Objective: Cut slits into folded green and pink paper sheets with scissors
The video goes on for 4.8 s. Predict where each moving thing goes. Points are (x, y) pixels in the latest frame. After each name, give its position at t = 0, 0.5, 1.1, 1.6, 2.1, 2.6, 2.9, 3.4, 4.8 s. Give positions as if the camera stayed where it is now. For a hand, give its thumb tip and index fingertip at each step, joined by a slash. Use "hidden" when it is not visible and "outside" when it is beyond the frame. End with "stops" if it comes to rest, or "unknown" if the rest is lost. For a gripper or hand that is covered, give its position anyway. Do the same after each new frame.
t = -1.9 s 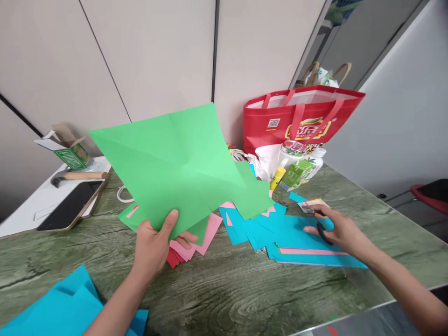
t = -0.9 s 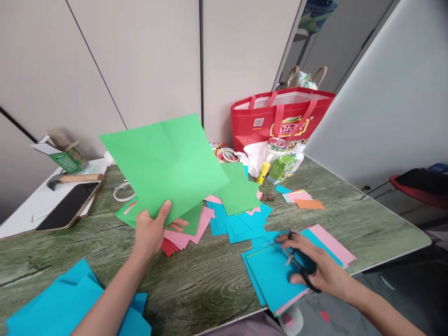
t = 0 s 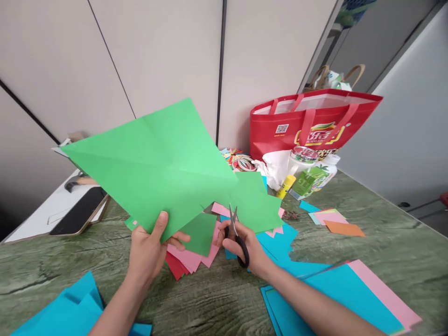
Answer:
creased green paper sheet: (162, 168) (193, 180) (200, 186) (201, 187) (202, 188) (202, 189) (202, 190) (208, 194) (214, 194)
black-handled scissors: (237, 238) (233, 248) stops
left hand: (173, 214)/(175, 217) (192, 226)/(197, 246) (197, 232)/(202, 252) (199, 231)/(203, 255) (199, 231)/(203, 256) (199, 232)/(202, 257) (199, 232)/(203, 257) (206, 234)/(206, 255) (200, 235)/(201, 228)
right hand: (224, 245)/(221, 233) (221, 261)/(215, 244) (220, 259)/(220, 254) (218, 260)/(226, 255) (218, 259)/(224, 256) (217, 258)/(217, 253) (217, 258)/(218, 252) (218, 256)/(220, 248) (215, 254)/(223, 256)

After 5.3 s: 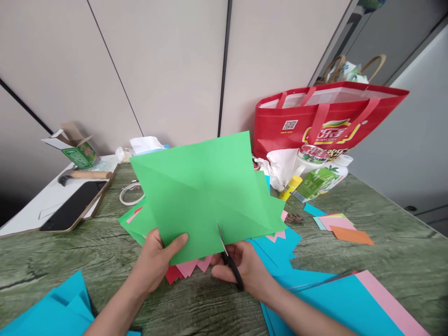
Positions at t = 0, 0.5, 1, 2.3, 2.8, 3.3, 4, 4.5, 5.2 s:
creased green paper sheet: (204, 198) (204, 202) (202, 202) (203, 203) (206, 206) (206, 207) (207, 207) (186, 192) (180, 255)
black-handled scissors: (229, 258) (230, 259) (231, 259) (233, 262) (235, 262) (236, 262) (236, 260) (225, 261) (255, 227)
left hand: (189, 234)/(190, 223) (195, 236)/(194, 241) (197, 239)/(196, 247) (201, 240)/(201, 250) (203, 244)/(201, 252) (203, 244)/(202, 252) (202, 244)/(200, 254) (184, 231)/(182, 221) (149, 263)/(166, 239)
right hand: (210, 277)/(215, 262) (213, 270)/(209, 251) (211, 272)/(214, 252) (212, 269)/(219, 259) (213, 265)/(217, 255) (215, 267)/(222, 264) (223, 264)/(225, 265) (212, 274)/(214, 249) (257, 220)/(244, 217)

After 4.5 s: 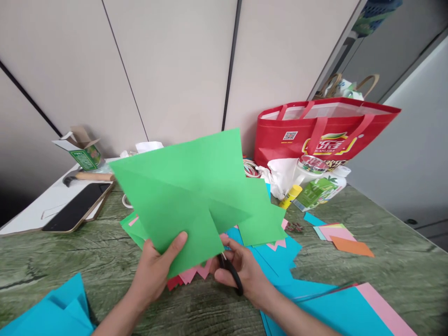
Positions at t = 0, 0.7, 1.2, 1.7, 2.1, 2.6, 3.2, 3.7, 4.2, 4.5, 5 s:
creased green paper sheet: (190, 196) (183, 258) (185, 275) (204, 219) (204, 204) (202, 211) (192, 193) (178, 183) (189, 188) stops
black-handled scissors: (227, 266) (257, 233) (254, 239) (261, 241) (255, 248) (259, 231) (261, 227) (225, 270) stops
left hand: (187, 234)/(185, 225) (154, 264)/(170, 241) unknown
right hand: (214, 279)/(216, 253) (259, 226)/(246, 223) (249, 235)/(237, 226) (245, 231)/(240, 226) (237, 239)/(235, 225) (246, 224)/(252, 216) (246, 223)/(251, 220) (215, 293)/(212, 272) (217, 285)/(213, 264) stops

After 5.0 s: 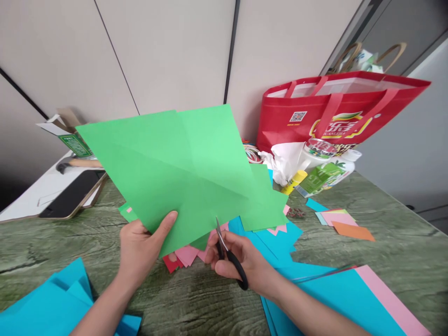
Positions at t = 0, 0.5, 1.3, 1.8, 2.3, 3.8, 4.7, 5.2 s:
creased green paper sheet: (186, 174) (186, 174) (186, 174) (186, 175) (188, 177) (185, 184) (192, 191) (192, 190)
left hand: (173, 219)/(157, 244) (173, 218)/(155, 245) (173, 219)/(153, 246) (173, 219)/(151, 247) (176, 219)/(156, 247) (175, 220)/(165, 242) (184, 222)/(174, 244) (186, 222)/(175, 246)
right hand: (215, 271)/(212, 248) (215, 273)/(212, 248) (215, 272)/(211, 249) (213, 268)/(213, 253) (214, 268)/(212, 249) (210, 262)/(217, 258) (215, 267)/(213, 254) (214, 263)/(216, 256)

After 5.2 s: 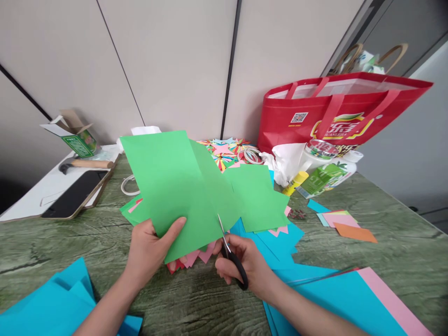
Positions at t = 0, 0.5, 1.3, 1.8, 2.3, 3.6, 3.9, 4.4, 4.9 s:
creased green paper sheet: (194, 191) (198, 193) (197, 193) (197, 195) (197, 195) (204, 198) (204, 197) (202, 197) (207, 200)
left hand: (188, 223)/(177, 246) (191, 226)/(181, 250) (192, 225)/(181, 250) (193, 226)/(185, 252) (193, 226)/(185, 252) (197, 230)/(192, 255) stops
right hand: (216, 264)/(217, 257) (217, 265)/(219, 256) (217, 263)/(217, 255) (217, 261)/(217, 254) (217, 261)/(216, 254) (218, 260)/(214, 246) (219, 261)/(218, 253) (218, 258)/(219, 255) (222, 262)/(223, 243)

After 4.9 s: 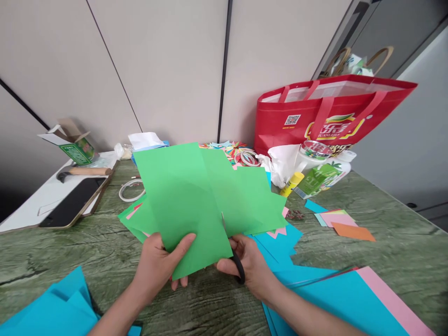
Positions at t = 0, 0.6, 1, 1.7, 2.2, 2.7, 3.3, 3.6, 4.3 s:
creased green paper sheet: (204, 204) (205, 204) (206, 205) (206, 205) (207, 204) (209, 206) (212, 211) (211, 209) (212, 213)
left hand: (196, 237)/(190, 261) (197, 239)/(189, 259) (198, 238)/(188, 259) (199, 239)/(190, 260) (199, 239)/(191, 262) (200, 240)/(192, 260) (201, 242)/(192, 258) (204, 241)/(194, 258) (203, 236)/(192, 245)
right hand: (219, 267)/(221, 247) (214, 274)/(222, 240) (213, 268)/(227, 239) (214, 264)/(234, 245) (215, 263)/(237, 247) (215, 252)/(231, 238) (217, 252)/(218, 233) (220, 252)/(221, 233) (222, 252)/(220, 236)

